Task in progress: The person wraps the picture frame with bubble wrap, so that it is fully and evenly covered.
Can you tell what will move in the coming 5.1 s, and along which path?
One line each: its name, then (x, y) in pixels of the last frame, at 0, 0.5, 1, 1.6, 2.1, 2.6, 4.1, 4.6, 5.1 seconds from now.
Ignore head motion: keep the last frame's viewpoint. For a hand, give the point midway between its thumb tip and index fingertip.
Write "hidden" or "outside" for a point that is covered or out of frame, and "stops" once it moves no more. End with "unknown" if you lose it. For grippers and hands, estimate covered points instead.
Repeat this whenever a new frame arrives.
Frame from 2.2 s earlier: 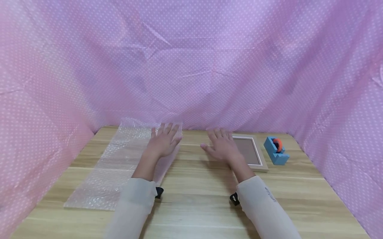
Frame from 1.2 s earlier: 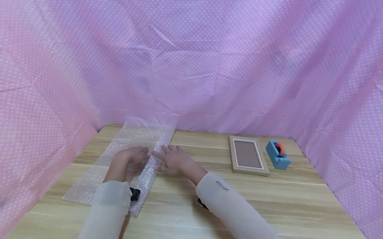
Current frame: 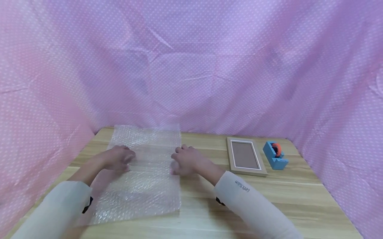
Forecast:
clear bubble wrap sheet: (142, 169) (143, 171) (154, 174) (157, 175) (169, 175) (174, 176) stops
left hand: (129, 166) (127, 164) (127, 170) (129, 169) (141, 173) (147, 173) stops
right hand: (169, 167) (161, 187) (184, 178) (183, 178) (198, 178) (204, 179) (243, 141) stops

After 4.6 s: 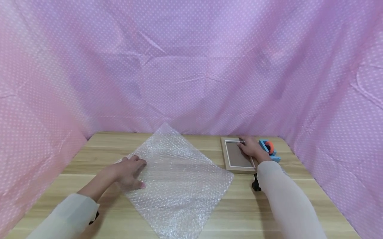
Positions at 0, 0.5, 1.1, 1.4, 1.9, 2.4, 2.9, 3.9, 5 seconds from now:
wooden picture frame: (239, 155) (239, 155) (238, 148) (236, 144) (236, 137) (216, 139) (198, 147) (173, 172) (170, 176)
right hand: (237, 140) (239, 141) (244, 131) (244, 124) (241, 114) (225, 112) (208, 122) (178, 147) (178, 156)

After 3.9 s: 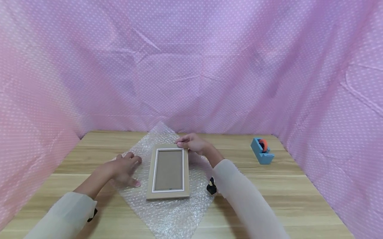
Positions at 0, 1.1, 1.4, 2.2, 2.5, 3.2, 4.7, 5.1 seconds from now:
clear bubble wrap sheet: (166, 177) (165, 176) (165, 176) (165, 176) (165, 177) (165, 176) (158, 177) (158, 178)
left hand: (138, 176) (140, 170) stops
right hand: (174, 146) (173, 155) (176, 155) (208, 161) (210, 163) (207, 159) (152, 177) (155, 179)

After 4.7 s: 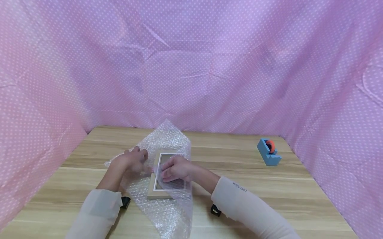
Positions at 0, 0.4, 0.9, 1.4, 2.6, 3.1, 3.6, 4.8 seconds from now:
clear bubble wrap sheet: (164, 175) (164, 175) (164, 175) (164, 175) (164, 175) (168, 176) (171, 177) (173, 176)
left hand: (147, 166) (148, 167) (149, 167) (148, 167) (115, 157) (140, 152) (161, 159) (174, 179)
right hand: (158, 175) (161, 177) (187, 177) (184, 179) (185, 179) (185, 179) (185, 178) (186, 176)

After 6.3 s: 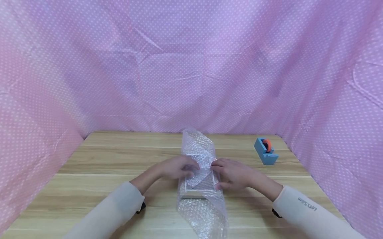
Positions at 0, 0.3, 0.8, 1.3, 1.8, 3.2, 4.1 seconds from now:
left hand: (194, 174) (182, 150) (182, 147) (182, 150) (182, 158) (190, 162) (192, 170)
right hand: (211, 179) (210, 180) (209, 181) (209, 181) (208, 180) (206, 180) (212, 188)

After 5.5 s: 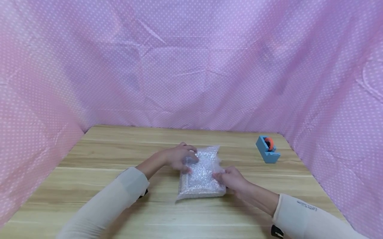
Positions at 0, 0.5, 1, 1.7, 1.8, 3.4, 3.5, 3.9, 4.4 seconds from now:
left hand: (193, 168) (195, 177) (195, 176) (196, 176) (197, 179) (198, 183) stops
right hand: (212, 179) (213, 180) (216, 178) (215, 168) (212, 161) (280, 152) unknown

